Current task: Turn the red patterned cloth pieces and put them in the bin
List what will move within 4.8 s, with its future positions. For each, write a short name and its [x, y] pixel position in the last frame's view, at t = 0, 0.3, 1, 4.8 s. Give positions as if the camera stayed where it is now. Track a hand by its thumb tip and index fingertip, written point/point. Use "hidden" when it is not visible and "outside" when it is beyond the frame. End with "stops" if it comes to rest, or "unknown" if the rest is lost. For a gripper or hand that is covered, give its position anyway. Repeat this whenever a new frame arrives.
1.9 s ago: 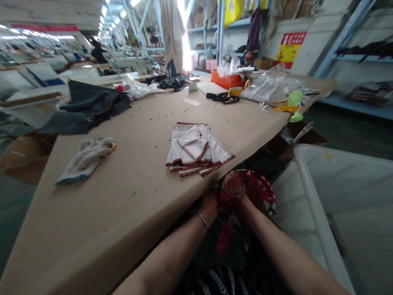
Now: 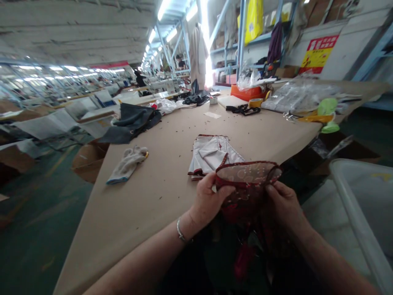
red patterned cloth piece with white lining: [244, 193] [251, 200] [272, 223] hidden
left hand: [230, 183]/[228, 178] [222, 151]/[223, 151] [218, 151]/[220, 153] [207, 181]/[208, 178]

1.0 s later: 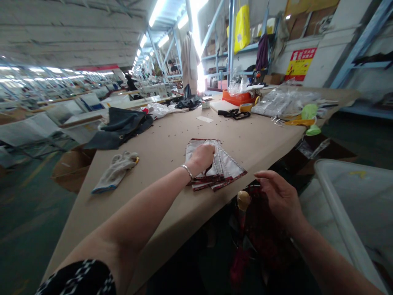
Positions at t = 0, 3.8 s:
left hand: [210, 155]/[213, 158] [200, 186]/[200, 184]

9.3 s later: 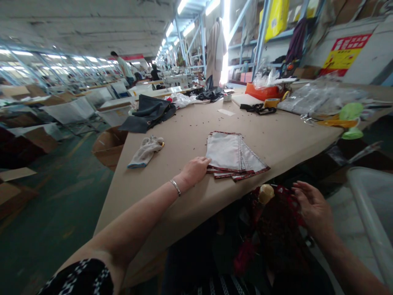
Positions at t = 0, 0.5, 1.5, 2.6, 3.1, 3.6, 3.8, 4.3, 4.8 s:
red patterned cloth piece with white lining: [223, 152] [223, 151] [219, 158] [289, 232] [267, 207] [256, 194] [250, 203] [361, 144] [281, 217]
left hand: [206, 166]/[210, 165] [205, 165]/[208, 166] [211, 172]/[212, 175] [268, 200]/[263, 202] unknown

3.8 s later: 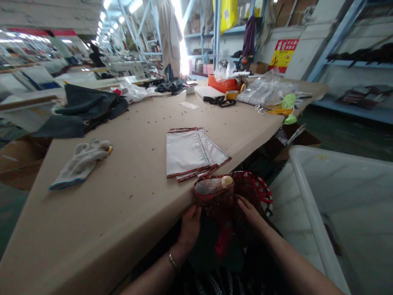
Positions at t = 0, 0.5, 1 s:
red patterned cloth piece with white lining: [217, 196] [292, 128] [245, 201]
left hand: [203, 203]/[206, 205] [175, 168]/[179, 164] [170, 176]/[176, 176]
right hand: [235, 199]/[233, 195] [279, 142]/[264, 144] [251, 181]/[252, 177]

